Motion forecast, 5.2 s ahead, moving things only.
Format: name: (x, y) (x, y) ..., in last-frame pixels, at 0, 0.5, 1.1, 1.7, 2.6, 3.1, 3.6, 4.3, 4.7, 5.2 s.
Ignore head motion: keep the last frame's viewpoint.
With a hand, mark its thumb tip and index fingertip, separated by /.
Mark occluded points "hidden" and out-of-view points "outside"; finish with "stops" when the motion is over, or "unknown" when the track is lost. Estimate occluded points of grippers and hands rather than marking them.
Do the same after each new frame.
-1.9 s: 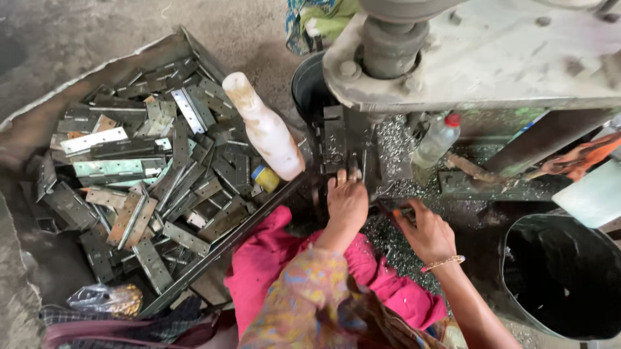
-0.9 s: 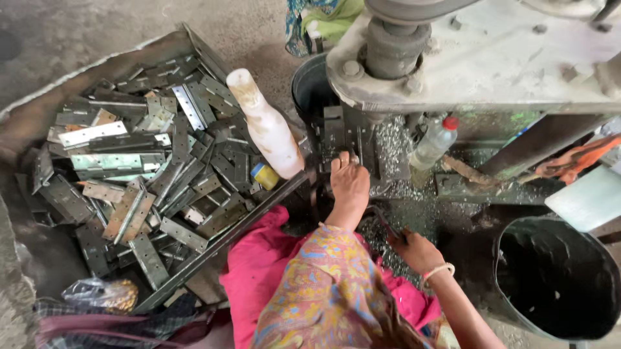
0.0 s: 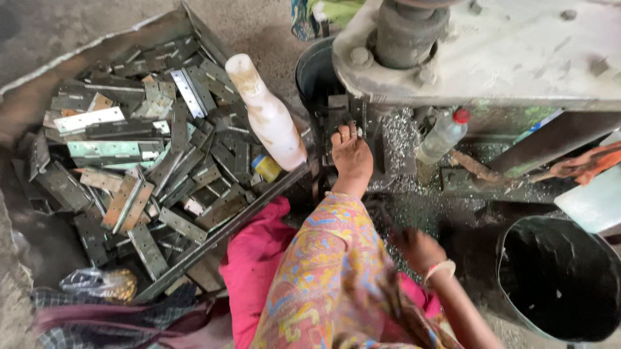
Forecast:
bent metal press lever: (386, 221) (392, 220) (377, 210) (350, 208) (390, 209) (389, 238) (390, 220) (387, 237) (387, 233) (388, 216)
dark steel hinge: hidden hidden hidden (243, 172) (360, 155) (361, 152) (362, 139) (363, 141) (362, 129) (359, 110)
rusty orange hinge: (127, 204) (127, 204) (113, 209) (133, 209) stops
left hand: (361, 153)/(358, 148) (311, 185)/(305, 179) (184, 193)/(160, 175) (249, 195)/(238, 181) (366, 188)/(360, 173) (365, 187)/(364, 185) (371, 178)/(365, 176) (369, 176)/(366, 176) (370, 164)/(368, 163) (365, 145)/(363, 145)
right hand: (396, 242)/(402, 245) (406, 221)/(417, 217) (399, 211)/(410, 208) (356, 217)/(366, 201) (400, 225)/(407, 208) (394, 258)/(403, 258) (398, 242)/(412, 240) (391, 253)/(401, 256) (397, 252)/(401, 251) (397, 248)/(400, 246)

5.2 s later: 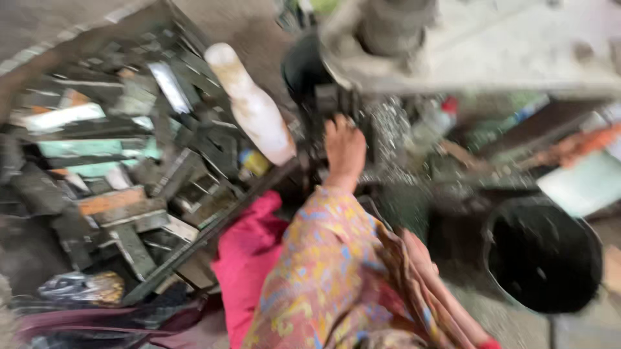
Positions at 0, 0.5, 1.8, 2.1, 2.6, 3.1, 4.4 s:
bent metal press lever: (378, 213) (377, 231) (380, 228) (381, 225) (379, 213) (378, 227) (384, 224)
dark steel hinge: (347, 109) (349, 117) (353, 150) (354, 152) (348, 133) (348, 126) (352, 121)
left hand: (354, 143)/(352, 143) (350, 145)/(348, 136) (358, 177)/(355, 172) (360, 181)/(352, 175) (356, 175)/(351, 176) (352, 159)/(352, 161) (312, 178)/(308, 166)
right hand: (388, 246)/(390, 243) (383, 249)/(393, 247) (385, 245)/(398, 238) (386, 238)/(398, 243) (387, 241)/(395, 244) (388, 239)/(394, 247) (402, 225)/(409, 221)

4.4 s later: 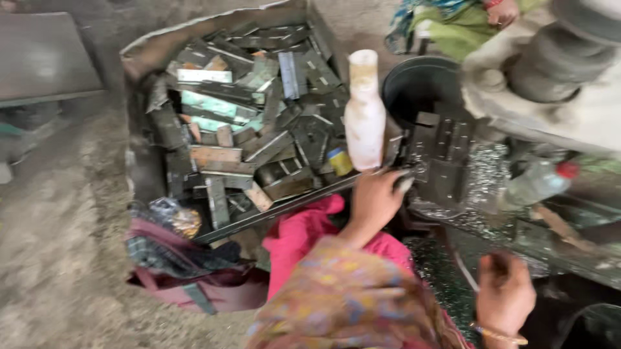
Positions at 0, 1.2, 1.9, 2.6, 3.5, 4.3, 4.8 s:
bent metal press lever: (456, 254) (459, 240) (461, 242) (440, 248) (434, 257) (461, 251) (469, 251)
steel hinge: hidden (417, 187) (446, 171) (452, 157) (449, 147) (448, 181) (455, 165)
left hand: (400, 182)/(400, 170) (395, 183)/(393, 173) (437, 206)/(434, 199) (441, 199)/(437, 190) (442, 182)/(441, 178) (437, 216)/(435, 196) (461, 195)/(451, 186)
right hand: (477, 262)/(486, 261) (486, 243)/(494, 244) (482, 247)/(490, 248) (439, 268)/(447, 280) (440, 282)/(438, 285) (477, 254)/(490, 248) (487, 247)/(496, 245)

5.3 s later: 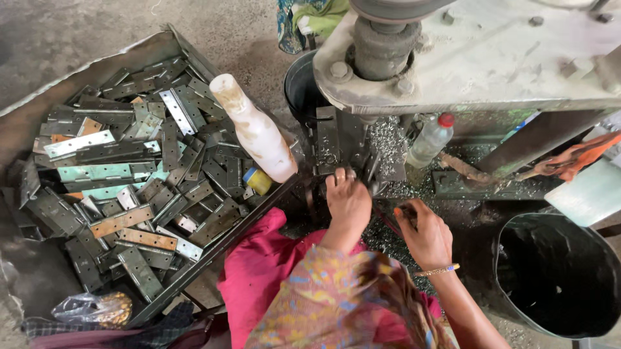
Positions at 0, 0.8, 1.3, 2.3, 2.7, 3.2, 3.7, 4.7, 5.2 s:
bent metal press lever: (386, 207) (386, 234) (381, 235) (380, 225) (369, 211) (373, 209) (372, 210) (379, 220) (387, 228)
steel hinge: (357, 163) (359, 155) (350, 146) (347, 123) (347, 123) (347, 123) (347, 123) hidden hidden
dark steel hinge: hidden hidden hidden hidden hidden hidden hidden (350, 169) (354, 143)
left hand: (366, 181)/(357, 180) (360, 180)/(357, 180) (355, 179)/(353, 177) (326, 178)/(321, 165) (213, 223)/(196, 204) (217, 212)/(205, 192) (213, 218)/(191, 192) (359, 195)/(362, 179) (354, 179)/(352, 179)
right hand: (395, 211)/(405, 209) (390, 254)/(399, 256) (386, 253)/(396, 259) (387, 244)/(398, 235) (386, 210)/(398, 204) (386, 210)/(396, 208) (385, 212)/(394, 209) (391, 220)/(403, 215) (386, 246)/(398, 246)

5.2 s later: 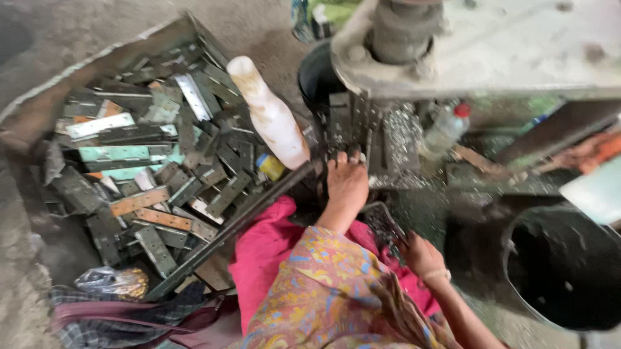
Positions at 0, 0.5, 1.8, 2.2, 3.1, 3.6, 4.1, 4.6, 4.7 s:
bent metal press lever: (393, 223) (387, 217) (385, 225) (387, 219) (392, 208) (390, 212) (390, 214) (386, 225) (384, 230)
dark steel hinge: (363, 138) (354, 136) (358, 127) (359, 115) (362, 162) (362, 147) (361, 130) (356, 129) (355, 135)
left hand: (361, 173)/(360, 174) (362, 176)/(359, 174) (360, 157)/(359, 158) (362, 145)/(361, 144) (372, 187)/(361, 184) (366, 178)/(365, 179) (363, 174)/(361, 174) (360, 167)/(360, 168) (359, 165)/(359, 165)
right hand: (392, 241)/(404, 242) (394, 238)/(405, 240) (397, 251)/(406, 247) (399, 248)/(409, 241) (403, 214)/(414, 211) (403, 223)/(415, 217) (399, 241)/(412, 245) (394, 246)/(403, 248) (390, 251)/(397, 252)

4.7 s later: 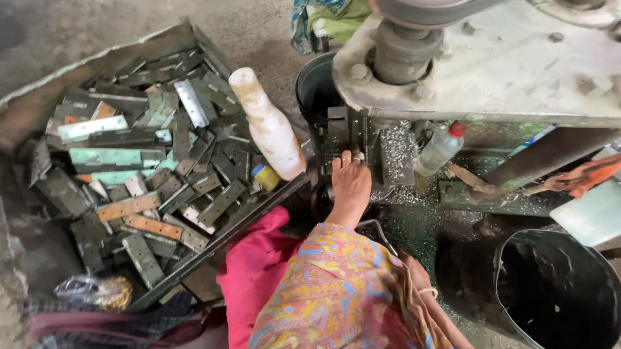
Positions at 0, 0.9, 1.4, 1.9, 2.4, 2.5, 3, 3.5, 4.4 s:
bent metal press lever: (383, 236) (387, 214) (384, 208) (396, 210) (395, 227) (395, 231) (391, 235) (390, 227) (390, 220)
dark steel hinge: (361, 140) (364, 126) (364, 126) hidden hidden hidden hidden hidden hidden
dark steel hinge: hidden hidden (205, 177) (365, 156) (372, 144) (373, 149) (370, 152) (372, 137) (370, 145)
left hand: (363, 169)/(363, 170) (241, 201)/(231, 191) (218, 190)/(216, 185) (365, 178)/(360, 158) (370, 180)/(368, 179) (371, 183)/(367, 180) (370, 183)/(367, 180) (369, 173)/(369, 174) (368, 175)/(364, 164)
right hand: (389, 257)/(395, 257) (406, 211)/(419, 202) (399, 206)/(409, 200) (407, 213)/(418, 207) (401, 243)/(413, 239) (394, 252)/(405, 252) (397, 253)/(407, 260) (399, 254)/(409, 259) (405, 232)/(418, 219)

